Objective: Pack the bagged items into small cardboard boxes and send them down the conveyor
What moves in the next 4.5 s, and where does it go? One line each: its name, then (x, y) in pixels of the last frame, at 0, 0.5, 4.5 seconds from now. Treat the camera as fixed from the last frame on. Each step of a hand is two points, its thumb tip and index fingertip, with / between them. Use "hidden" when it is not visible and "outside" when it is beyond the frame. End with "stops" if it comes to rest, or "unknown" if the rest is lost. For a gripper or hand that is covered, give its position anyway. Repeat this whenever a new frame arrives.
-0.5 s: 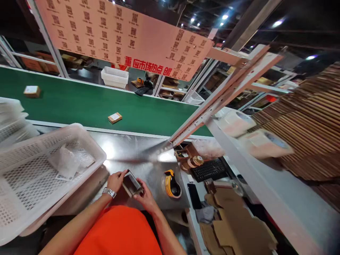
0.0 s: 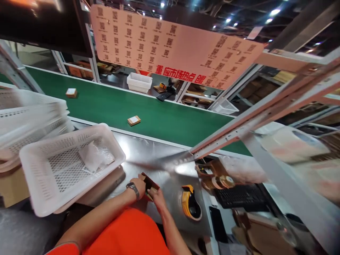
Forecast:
small brown cardboard box: (149, 186) (146, 190) (149, 193)
yellow and black tape dispenser: (191, 203) (191, 203) (173, 186)
left hand: (149, 187)/(144, 182) (145, 194)/(141, 185) (144, 179)/(146, 187)
right hand: (147, 190)/(148, 184) (153, 186)/(148, 184) (169, 193)/(171, 187)

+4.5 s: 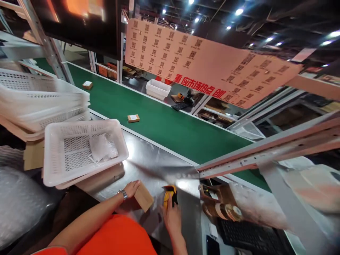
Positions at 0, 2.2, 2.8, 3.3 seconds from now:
small brown cardboard box: (143, 196) (134, 181) stops
yellow and black tape dispenser: (170, 198) hidden hidden (161, 190)
translucent bubble wrap pouch: (99, 147) (111, 135) (96, 144) (124, 140)
item in clear plastic bag: (110, 149) (103, 128) (83, 134) (97, 140)
left hand: (142, 182)/(141, 190) (109, 150)/(104, 140) (70, 136)/(74, 134) (94, 152)/(91, 142)
right hand: (163, 204)/(167, 199) (112, 139)/(117, 142) (94, 151)/(97, 147) (121, 140)/(125, 148)

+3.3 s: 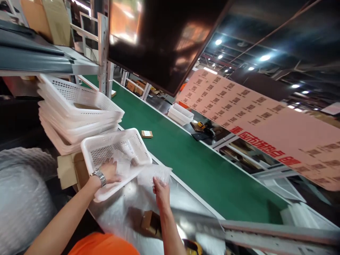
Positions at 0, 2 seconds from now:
translucent bubble wrap pouch: (154, 175) (158, 219)
left hand: (118, 178)/(116, 164) (158, 212)/(157, 213)
right hand: (153, 176)/(154, 185) (165, 229)/(163, 220)

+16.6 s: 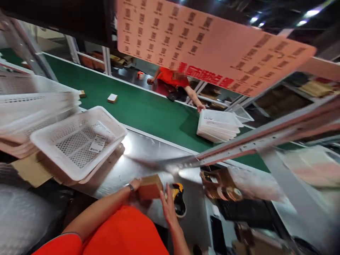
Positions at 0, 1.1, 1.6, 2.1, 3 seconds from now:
small brown cardboard box: (150, 187) (157, 178) stops
white shipping label: (98, 144) hidden (151, 183) (163, 190) (164, 194)
right hand: (161, 191)/(166, 183) (153, 194)/(159, 177) (155, 190)/(151, 192) (172, 209)/(165, 208) (166, 200)/(160, 202)

